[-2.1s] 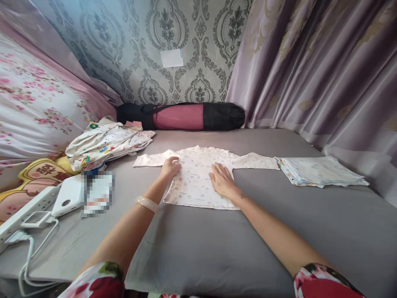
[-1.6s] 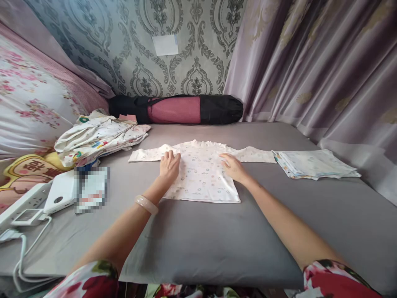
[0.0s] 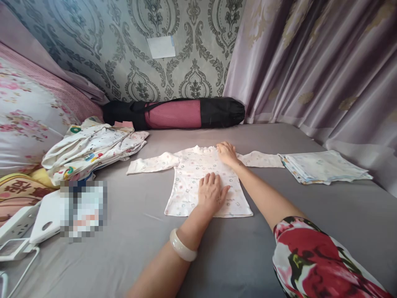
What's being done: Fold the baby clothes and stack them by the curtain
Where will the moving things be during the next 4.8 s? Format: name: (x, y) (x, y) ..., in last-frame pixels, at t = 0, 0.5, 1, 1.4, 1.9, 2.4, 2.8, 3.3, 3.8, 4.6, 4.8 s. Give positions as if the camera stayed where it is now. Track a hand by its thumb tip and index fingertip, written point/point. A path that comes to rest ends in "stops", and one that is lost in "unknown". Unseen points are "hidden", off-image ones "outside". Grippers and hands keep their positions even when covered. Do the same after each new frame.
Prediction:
left hand: (227, 186)/(220, 176) (216, 180)/(203, 169) (207, 175)/(198, 168) (207, 174)/(186, 165) (205, 174)/(185, 166) (205, 175)/(193, 166) (205, 178)/(195, 167) (197, 188)/(191, 175) (191, 179)/(186, 171) (225, 173)/(228, 168) (227, 171)/(230, 165)
right hand: (218, 149)/(215, 148) (215, 147)/(214, 146) (201, 146)/(198, 144) (197, 146)/(196, 147) (201, 152)/(198, 147) (212, 156)/(217, 148) (208, 176)/(210, 165) (216, 191)/(214, 177) (228, 181)/(229, 169) (268, 162)/(271, 159) (270, 162)/(276, 161)

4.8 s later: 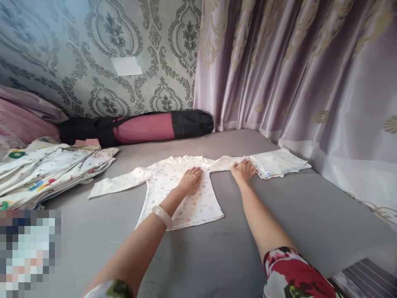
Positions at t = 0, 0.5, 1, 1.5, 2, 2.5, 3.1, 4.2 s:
left hand: (200, 177)/(203, 171) (204, 170)/(207, 165) (206, 170)/(207, 163) (209, 172)/(205, 160) (204, 172)/(200, 157) (164, 168)/(165, 163) (168, 164)/(163, 162) (163, 172)/(167, 170)
right hand: (237, 164)/(242, 162) (240, 164)/(242, 163) (241, 153)/(243, 152) (219, 144)/(215, 140) (205, 145)/(207, 142) (178, 161)/(180, 155) (177, 173)/(173, 170) (185, 168)/(194, 161)

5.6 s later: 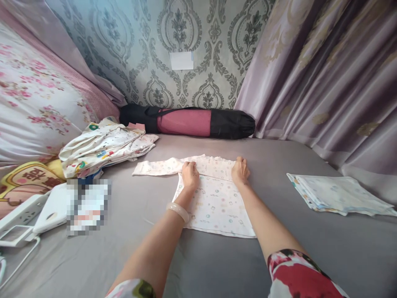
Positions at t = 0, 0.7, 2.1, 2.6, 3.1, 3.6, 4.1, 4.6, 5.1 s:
left hand: (193, 167)/(197, 164) (210, 171)/(207, 163) (209, 170)/(205, 163) (209, 169)/(201, 162) (208, 169)/(201, 161) (202, 170)/(199, 162) (173, 162)/(177, 156) (141, 166)/(131, 164) (141, 156)/(139, 154)
right hand: (240, 164)/(237, 161) (217, 168)/(222, 161) (219, 170)/(221, 162) (224, 169)/(232, 162) (214, 167)/(218, 159) (210, 166)/(214, 159) (196, 165)/(200, 158) (194, 164)/(197, 158) (186, 166)/(188, 160)

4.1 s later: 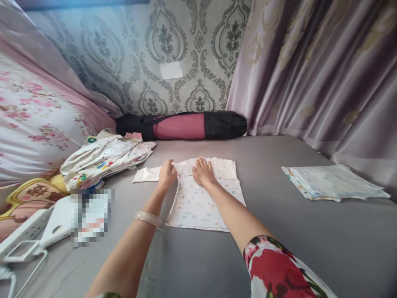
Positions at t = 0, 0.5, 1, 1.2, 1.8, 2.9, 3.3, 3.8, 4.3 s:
left hand: (171, 166)/(174, 161) (140, 173)/(130, 173) (140, 164)/(138, 162) (141, 152)/(141, 151) (180, 144)/(178, 144) (201, 169)/(195, 164) (206, 170)/(201, 162) (208, 171)/(207, 164) (205, 168)/(198, 160)
right hand: (194, 167)/(197, 160) (191, 167)/(194, 160) (183, 169)/(185, 163) (182, 170)/(185, 163) (206, 158)/(200, 156) (225, 170)/(229, 161) (223, 167)/(221, 159) (211, 174)/(209, 165) (215, 170)/(216, 162)

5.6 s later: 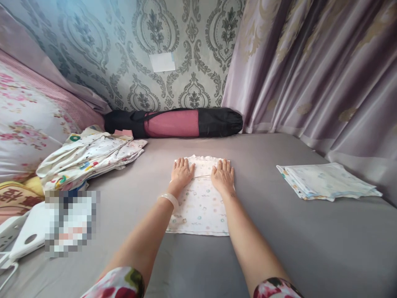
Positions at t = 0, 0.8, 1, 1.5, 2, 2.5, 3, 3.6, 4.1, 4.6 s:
left hand: (194, 165)/(187, 159) (200, 170)/(199, 161) (200, 170)/(199, 161) (196, 169)/(197, 161) (198, 168)/(195, 161) (194, 180)/(192, 167) (192, 200)/(194, 186) (201, 240)/(203, 233) (194, 230)/(193, 229) (161, 224)/(172, 222)
right hand: (215, 167)/(220, 160) (206, 165)/(208, 158) (207, 166)/(209, 158) (199, 167)/(199, 159) (210, 166)/(212, 158) (210, 178)/(209, 167) (209, 198)/(206, 184) (216, 237)/(209, 233) (227, 223)/(223, 229) (248, 222)/(231, 222)

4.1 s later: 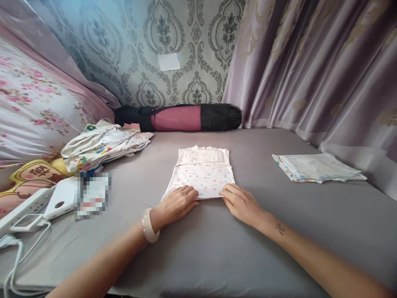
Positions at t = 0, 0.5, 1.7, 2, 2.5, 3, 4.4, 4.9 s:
left hand: (197, 201)/(195, 201) (169, 195)/(178, 194) (178, 160)/(179, 159) (179, 156)/(180, 156) (179, 156)/(179, 155) (197, 158)/(195, 151) (195, 161)/(187, 156) (188, 161)/(179, 156)
right hand: (226, 197)/(222, 203) (244, 195)/(229, 196) (232, 161)/(231, 161) (231, 158)/(230, 158) (231, 157)/(232, 157) (213, 158)/(212, 153) (213, 162)/(217, 155) (216, 161)/(225, 155)

